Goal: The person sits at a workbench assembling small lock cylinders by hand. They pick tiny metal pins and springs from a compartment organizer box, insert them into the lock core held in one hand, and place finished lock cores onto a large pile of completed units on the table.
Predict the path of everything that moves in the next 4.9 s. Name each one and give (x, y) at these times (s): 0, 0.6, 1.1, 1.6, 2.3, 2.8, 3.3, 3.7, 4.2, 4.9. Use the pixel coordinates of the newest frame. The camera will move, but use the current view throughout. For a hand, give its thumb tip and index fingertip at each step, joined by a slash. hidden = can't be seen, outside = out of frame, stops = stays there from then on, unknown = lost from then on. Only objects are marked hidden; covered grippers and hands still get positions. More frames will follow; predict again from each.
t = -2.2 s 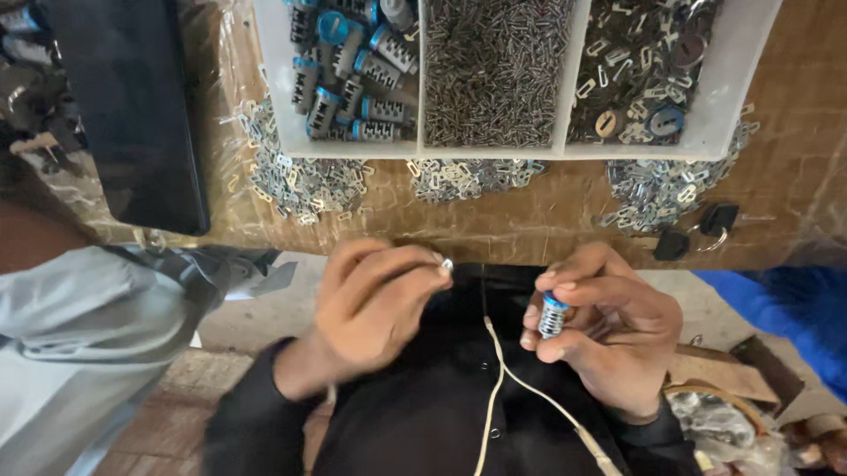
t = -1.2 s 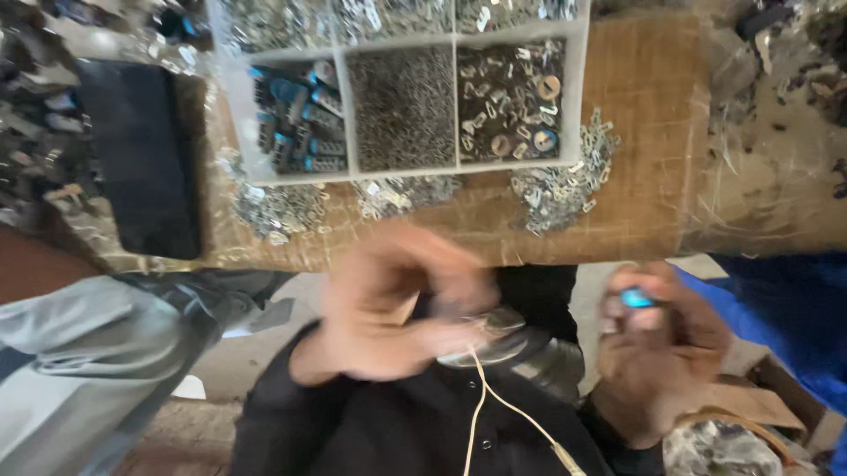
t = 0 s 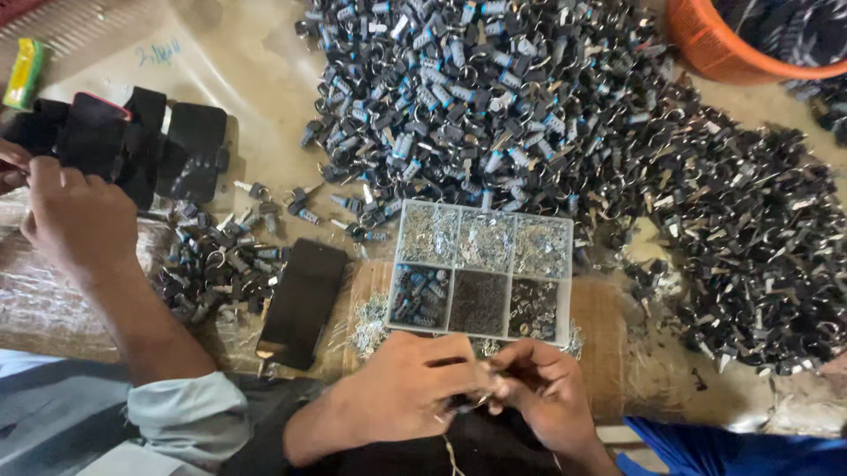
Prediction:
grey lock core with blue cap: hidden hidden hidden (540, 302) (523, 309) (515, 318) (520, 308) (516, 313) stops
left hand: (459, 415)/(495, 403) (419, 307)/(427, 283) (416, 302)/(429, 279) (467, 311)/(466, 301) (487, 314)/(493, 301) (504, 314)/(508, 302) (490, 317)/(497, 296) (503, 314)/(502, 300) (496, 310)/(494, 299) (505, 320)/(507, 308)
right hand: (489, 388)/(487, 352) (501, 335)/(502, 298) (502, 326)/(502, 299) (554, 298)/(545, 285) (515, 328)/(532, 295) (513, 329)/(528, 308) (513, 324)/(532, 296) (510, 328)/(527, 303) stops

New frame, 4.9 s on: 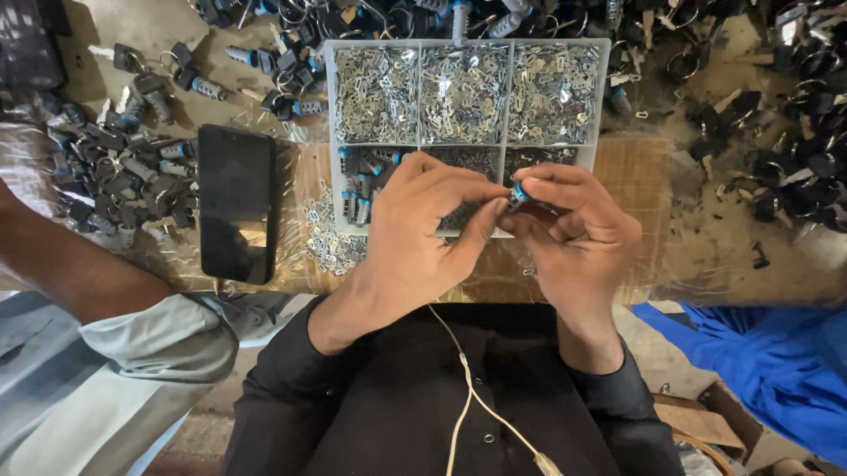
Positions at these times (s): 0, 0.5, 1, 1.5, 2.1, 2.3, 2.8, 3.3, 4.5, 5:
grey lock core with blue cap: (516, 197) (527, 188) (510, 198) (505, 200) (514, 191) (521, 185) (514, 190) (487, 199) (463, 159) (493, 159)
left hand: (495, 206)/(497, 191) (480, 191)/(474, 185) (491, 206)/(492, 190) (482, 212)/(484, 198) (479, 198)/(474, 184) (477, 182)/(465, 181) (482, 196)/(479, 184) (471, 209)/(469, 198) (444, 176)/(440, 164) (460, 181)/(454, 176)
right hand: (514, 213)/(530, 185) (514, 208)/(541, 169) (509, 213)/(526, 186) (508, 213)/(512, 190) (504, 213)/(524, 174) (509, 207)/(535, 164) (507, 211)/(527, 172) (492, 218)/(503, 191) (468, 186)/(470, 141) (493, 184)/(498, 138)

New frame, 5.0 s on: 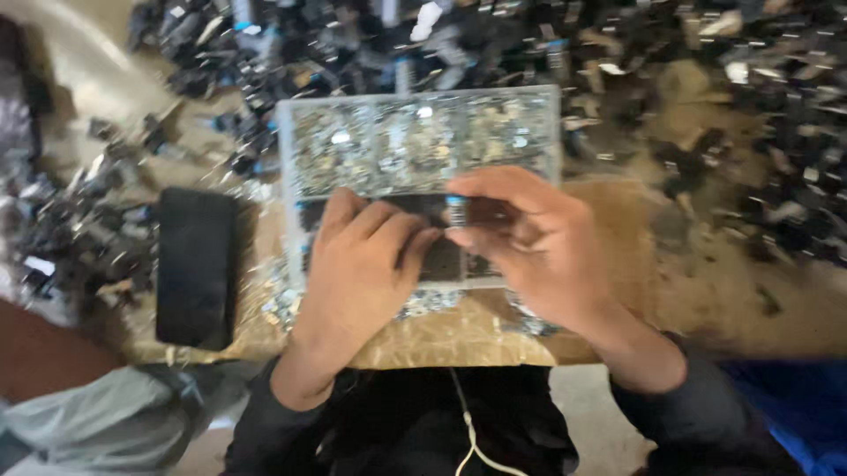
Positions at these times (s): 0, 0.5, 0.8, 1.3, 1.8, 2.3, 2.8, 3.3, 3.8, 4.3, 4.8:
grey lock core with blue cap: (457, 212) (464, 235) (467, 242) (467, 244) (461, 245) (472, 237) (465, 243) (459, 226) (642, 344) (556, 409) (533, 391)
left hand: (428, 237)/(421, 231) (433, 241)/(428, 221) (442, 245)/(431, 227) (448, 255)/(432, 246) (440, 251)/(433, 235) (438, 249)/(431, 233) (444, 258)/(432, 242) (418, 249)/(413, 236) (479, 316)/(490, 286) (700, 135)/(715, 116) (643, 295)/(642, 289)
right hand: (460, 237)/(459, 190) (468, 246)/(471, 215) (470, 249)/(476, 223) (469, 255)/(474, 230) (464, 258)/(467, 227) (475, 245)/(482, 217) (467, 253)/(471, 227) (463, 245)/(462, 198) (630, 365)/(652, 344) (557, 424)/(563, 408) (533, 404)/(539, 389)

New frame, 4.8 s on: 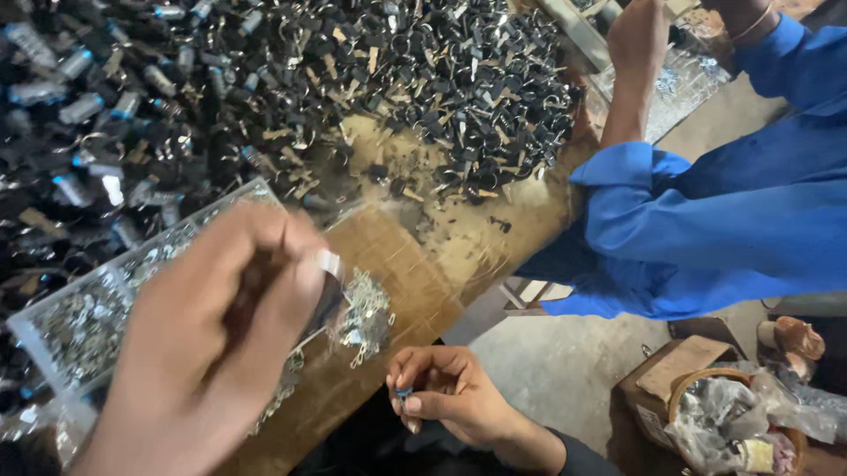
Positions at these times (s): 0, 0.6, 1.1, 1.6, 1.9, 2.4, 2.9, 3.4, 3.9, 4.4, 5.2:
grey lock core with blue cap: (404, 395) (425, 441) (454, 381) (462, 295) (459, 356) outside outside (388, 447) outside outside (390, 458)
pair of black-headed keys on a ring: (324, 284) outside (343, 414) (395, 331) (391, 337) stops
left hand: (319, 280)/(326, 276) outside/(287, 449) outside (390, 394)/(380, 359) (343, 434)/(332, 418) outside outside outside outside outside (341, 447)/(300, 406)
right hand: (410, 405)/(407, 390) (428, 454)/(427, 436) (466, 386)/(461, 372) (482, 300)/(483, 282) (472, 360)/(471, 343) outside outside/(354, 469) outside/(383, 432) outside outside outside/(388, 444)

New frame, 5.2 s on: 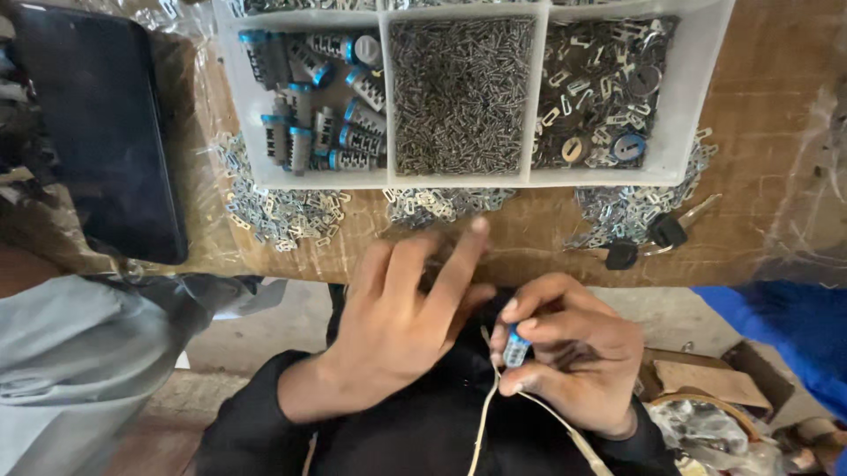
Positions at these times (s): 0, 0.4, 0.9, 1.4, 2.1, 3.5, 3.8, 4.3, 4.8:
grey lock core with blue cap: (516, 346) (504, 368) (531, 342) (504, 332) (544, 355) (517, 334) (542, 349) (579, 357) (553, 350)
left hand: (473, 294)/(471, 232) (452, 297)/(475, 262) (470, 319)/(484, 313) (482, 354)/(490, 340) (500, 335)/(532, 294) (497, 364)/(507, 350) (526, 341)/(545, 300) (503, 301)/(521, 274) (441, 308)/(462, 293)
right hand: (509, 386)/(528, 336) (495, 391)/(511, 348) (519, 367)/(541, 322) (499, 361)/(512, 317) (529, 382)/(547, 341) (509, 364)/(518, 321) (532, 376)/(545, 327) (569, 386)/(588, 334) (543, 380)/(565, 331)

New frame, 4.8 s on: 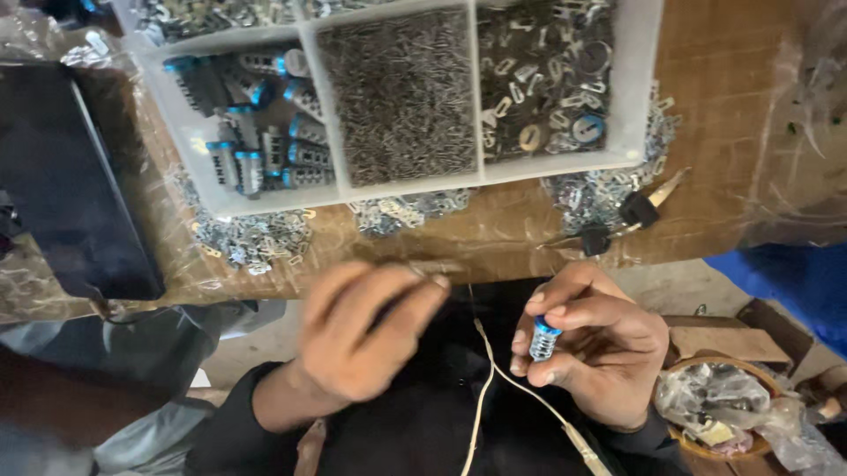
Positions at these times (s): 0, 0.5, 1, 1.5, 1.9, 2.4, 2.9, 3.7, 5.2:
grey lock core with blue cap: (543, 338) (492, 327) (501, 327) (496, 323) (478, 335) (520, 332) (478, 312) (487, 319) (707, 282)
pair of black-headed keys on a ring: (618, 223) (618, 223) (618, 223) (618, 223) (618, 223) (618, 223) (618, 223) (618, 223) (632, 214)
left hand: (424, 309)/(441, 292) (355, 293)/(362, 283) (398, 306)/(407, 298) (487, 337)/(478, 330) (443, 326)/(435, 293) (432, 306)/(439, 280) (451, 345)/(442, 333) (396, 280)/(337, 226) (551, 249)/(570, 216)
right hand: (536, 370)/(552, 318) (483, 356)/(495, 305) (495, 353)/(505, 306) (500, 352)/(499, 306) (476, 356)/(474, 316) (519, 362)/(526, 314) (476, 335)/(481, 289) (487, 348)/(486, 293) (713, 310)/(716, 271)

